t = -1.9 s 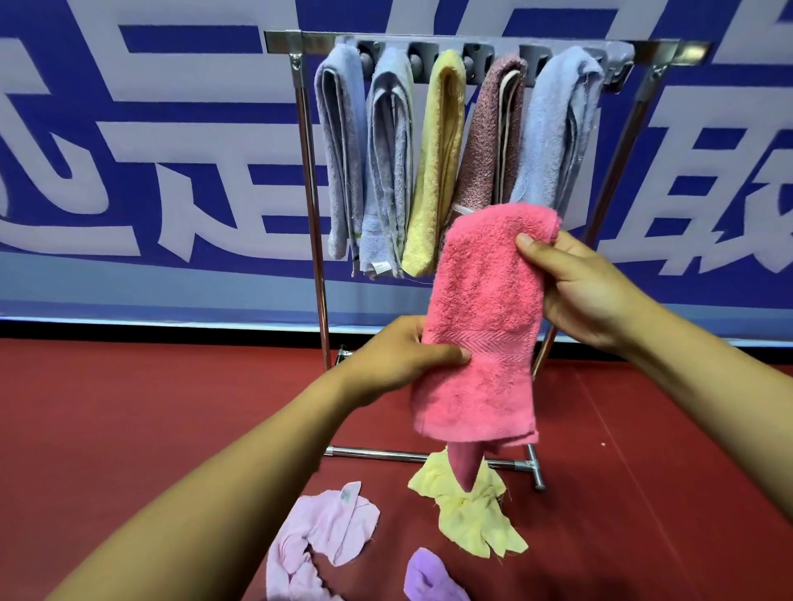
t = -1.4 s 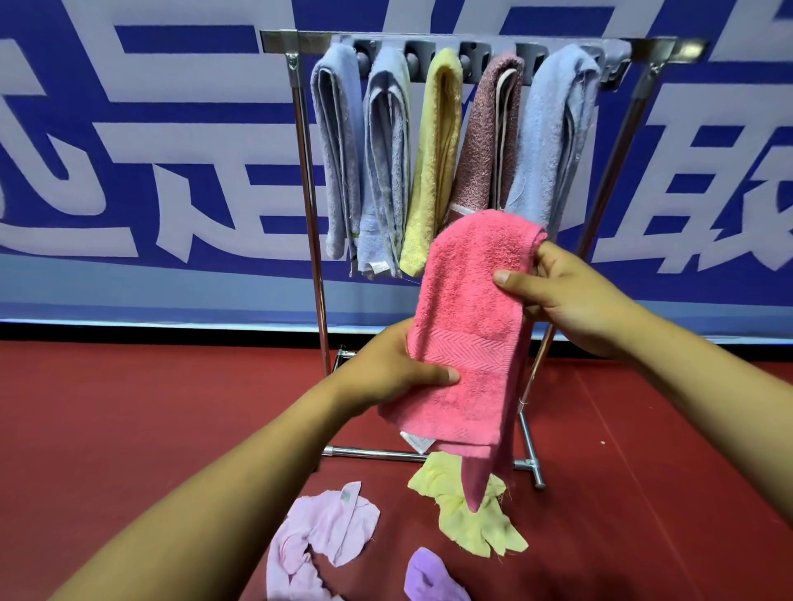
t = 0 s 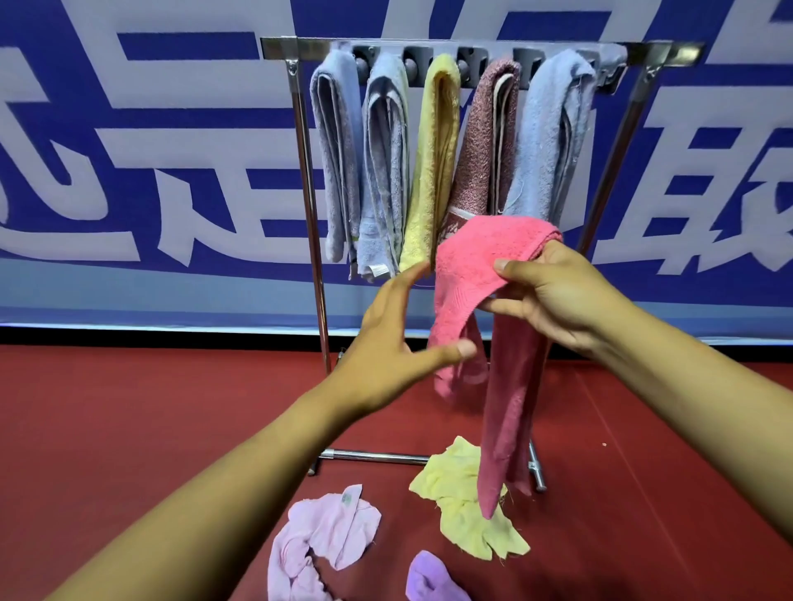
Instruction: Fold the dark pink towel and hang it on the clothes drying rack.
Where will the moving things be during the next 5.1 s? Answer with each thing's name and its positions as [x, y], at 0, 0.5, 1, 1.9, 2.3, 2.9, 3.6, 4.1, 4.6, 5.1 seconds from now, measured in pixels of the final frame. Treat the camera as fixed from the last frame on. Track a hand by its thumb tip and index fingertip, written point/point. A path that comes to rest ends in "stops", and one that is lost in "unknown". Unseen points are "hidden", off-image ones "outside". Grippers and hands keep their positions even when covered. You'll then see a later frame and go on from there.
dark pink towel: [502, 325] [511, 336] [516, 375] [440, 379] [457, 388] [453, 364] [454, 380] [462, 379] [463, 360] [455, 386]
left hand: [473, 345]/[436, 266] [422, 331]/[415, 304] [387, 264]/[418, 242] [450, 289]/[442, 208] [426, 279]/[445, 244] [418, 252]/[412, 239] [407, 248]/[405, 249] [407, 258]/[411, 276] [421, 266]/[377, 284] [424, 265]/[409, 259]
right hand: [490, 264]/[477, 239] [495, 265]/[482, 244] [493, 312]/[490, 310] [459, 289]/[444, 267] [457, 301]/[442, 291] [486, 252]/[475, 253] [492, 250]/[468, 240] [509, 237]/[500, 237] [527, 230]/[520, 223] [526, 254]/[528, 250]

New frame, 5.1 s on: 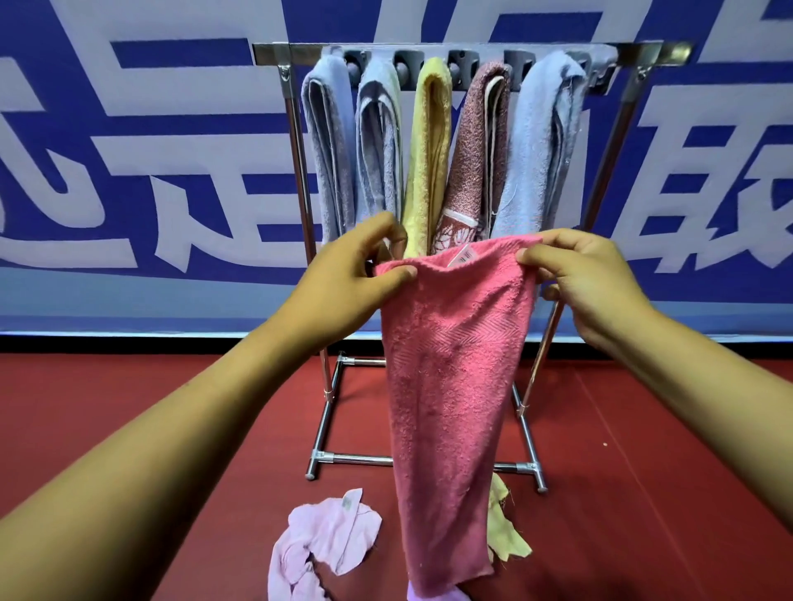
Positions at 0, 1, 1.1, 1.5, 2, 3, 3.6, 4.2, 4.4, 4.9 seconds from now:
dark pink towel: [449, 390] [466, 403] [462, 402] [441, 416] [421, 418] [446, 381] [435, 367] [448, 376] [448, 389] [448, 388]
left hand: [415, 269]/[399, 264] [459, 324]/[449, 314] [476, 317]/[456, 311] [478, 289]/[452, 291] [467, 279]/[432, 281] [441, 258]/[457, 270] [421, 219]/[441, 245] [451, 340]/[463, 342] [455, 303]/[465, 305] [450, 301]/[463, 297]
right hand: [518, 256]/[519, 252] [489, 274]/[500, 274] [480, 281]/[491, 280] [466, 285]/[461, 286] [451, 300]/[439, 285] [481, 242]/[467, 223] [448, 318]/[437, 338] [461, 284]/[444, 290] [462, 320]/[443, 303] [463, 317]/[451, 306]

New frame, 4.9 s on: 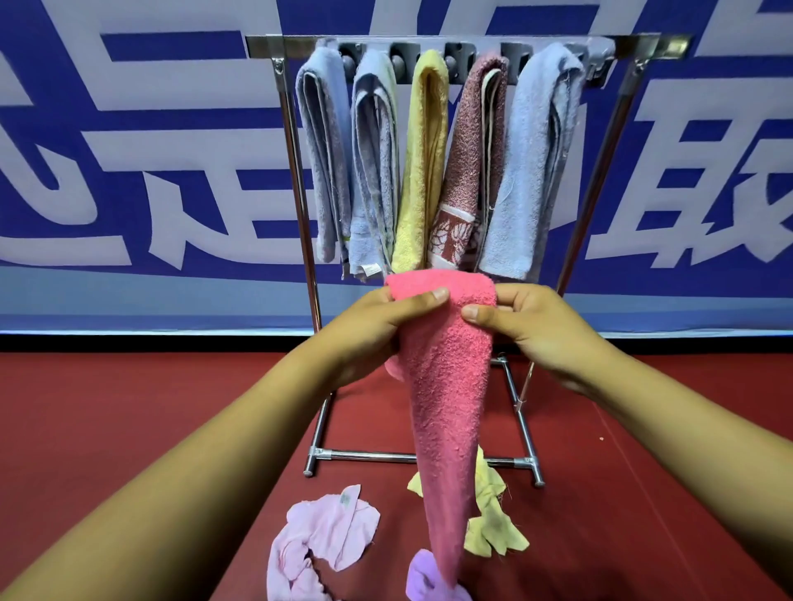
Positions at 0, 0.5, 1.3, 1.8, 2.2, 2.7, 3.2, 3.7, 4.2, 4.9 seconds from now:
dark pink towel: [446, 384] [458, 366] [446, 308] [450, 314] [443, 316] [460, 374] [449, 355] [439, 350] [492, 320] [548, 244]
left hand: [448, 297]/[461, 293] [455, 288]/[469, 287] [442, 196]/[451, 201] [431, 191]/[444, 195] [427, 201]/[438, 207] [440, 323]/[446, 305] [447, 306]/[451, 261] [452, 273]/[467, 254] [485, 270]/[470, 250] [545, 194]/[539, 203]
right hand: [460, 313]/[449, 302] [476, 290]/[468, 270] [469, 370]/[457, 348] [474, 369]/[484, 359] [464, 322]/[458, 321] [479, 280]/[460, 274] [475, 312]/[465, 270] [498, 276]/[520, 275] [472, 259]/[497, 273] [594, 192]/[608, 221]

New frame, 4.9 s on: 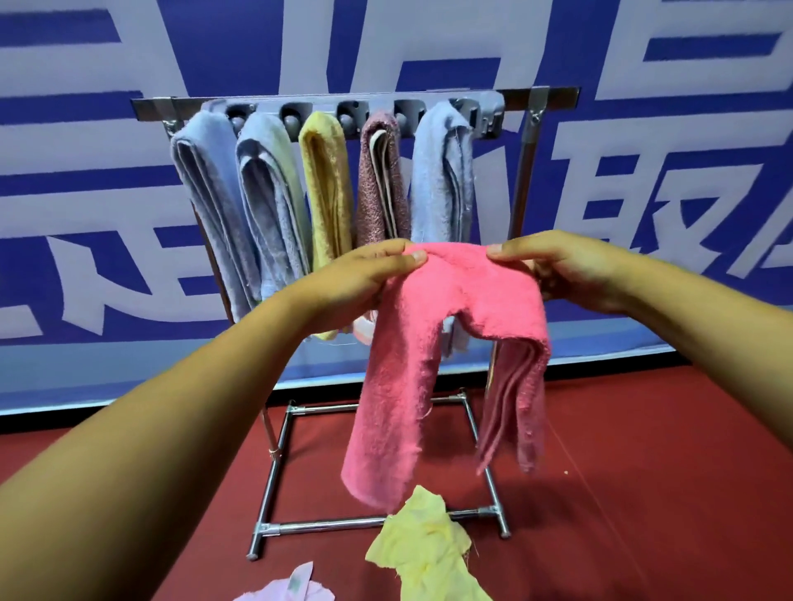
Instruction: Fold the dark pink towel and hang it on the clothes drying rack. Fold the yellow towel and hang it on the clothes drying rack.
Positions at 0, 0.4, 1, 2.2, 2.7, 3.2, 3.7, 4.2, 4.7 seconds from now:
dark pink towel: [446, 310] [502, 240] [514, 193] [508, 230] [460, 239] stops
left hand: [430, 261]/[434, 266] [476, 198]/[492, 206] [493, 120]/[510, 122] [494, 176]/[483, 170] [466, 329]/[470, 318] [352, 491]/[357, 480] [332, 538]/[337, 534] [388, 573]/[388, 570] outside/[422, 599]
right hand: [475, 260]/[495, 289] [513, 207]/[550, 220] [526, 107]/[520, 94] [504, 175]/[505, 157] [511, 262]/[512, 242] [427, 420]/[423, 404] [403, 533]/[399, 522] [449, 576]/[449, 564] outside/[444, 592]

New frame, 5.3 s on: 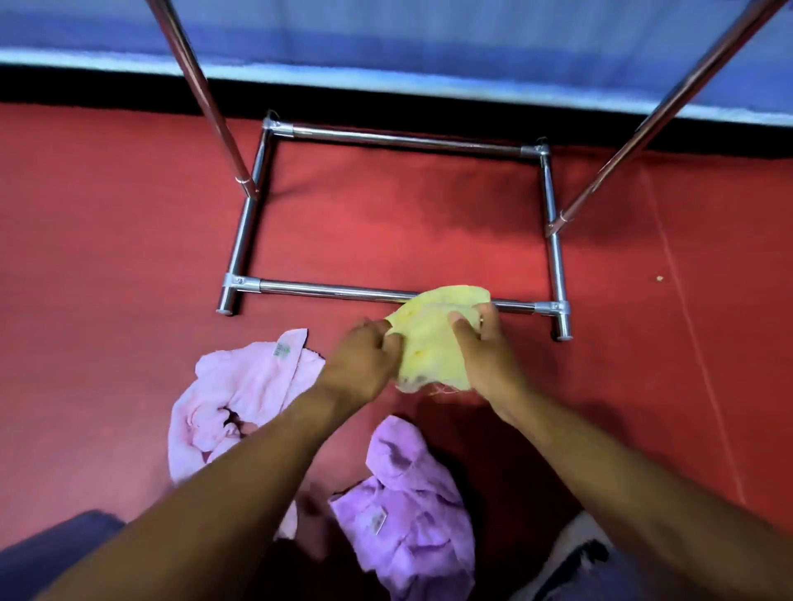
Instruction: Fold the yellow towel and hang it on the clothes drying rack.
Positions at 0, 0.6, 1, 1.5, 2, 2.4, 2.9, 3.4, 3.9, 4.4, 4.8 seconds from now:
yellow towel: [436, 337] [444, 429] hidden hidden hidden hidden hidden hidden hidden hidden hidden

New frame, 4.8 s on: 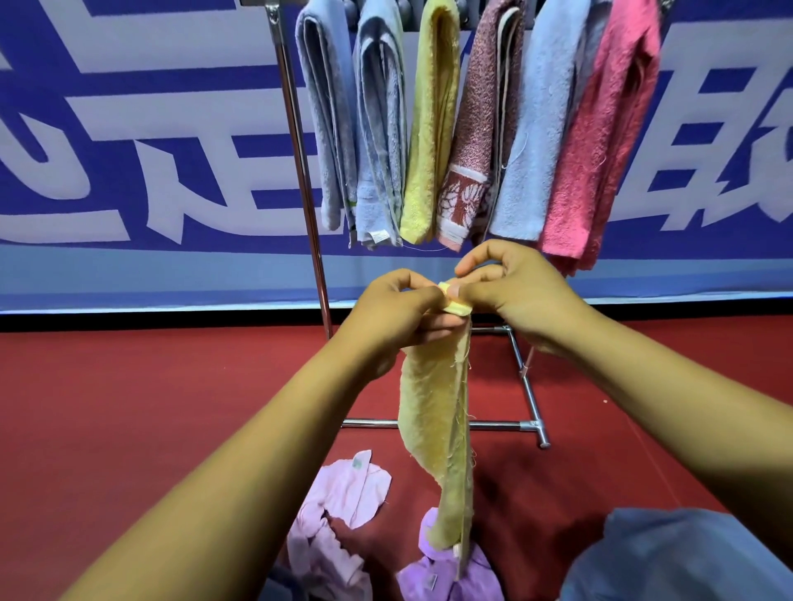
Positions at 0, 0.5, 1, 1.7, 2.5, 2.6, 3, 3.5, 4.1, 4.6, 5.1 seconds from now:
yellow towel: [440, 409] [439, 410] [451, 388] [443, 401] [459, 349] [460, 349] [447, 372] [435, 388] [437, 343] [428, 383] [431, 379]
left hand: [446, 301]/[442, 293] [441, 297]/[443, 296] [457, 350]/[445, 347] [441, 321]/[434, 322] [386, 268]/[383, 268] [390, 263]/[379, 262] [383, 254]/[371, 262] [373, 255]/[361, 260] [373, 255]/[354, 261] [359, 260]/[368, 251] [359, 259]/[362, 261]
right hand: [451, 292]/[459, 275] [458, 311]/[449, 285] [474, 289]/[460, 266] [482, 280]/[467, 260] [532, 250]/[511, 230] [540, 246]/[516, 226] [543, 256]/[518, 246] [526, 259]/[512, 258] [524, 253]/[512, 231] [516, 254]/[503, 252] [517, 253]/[505, 252]

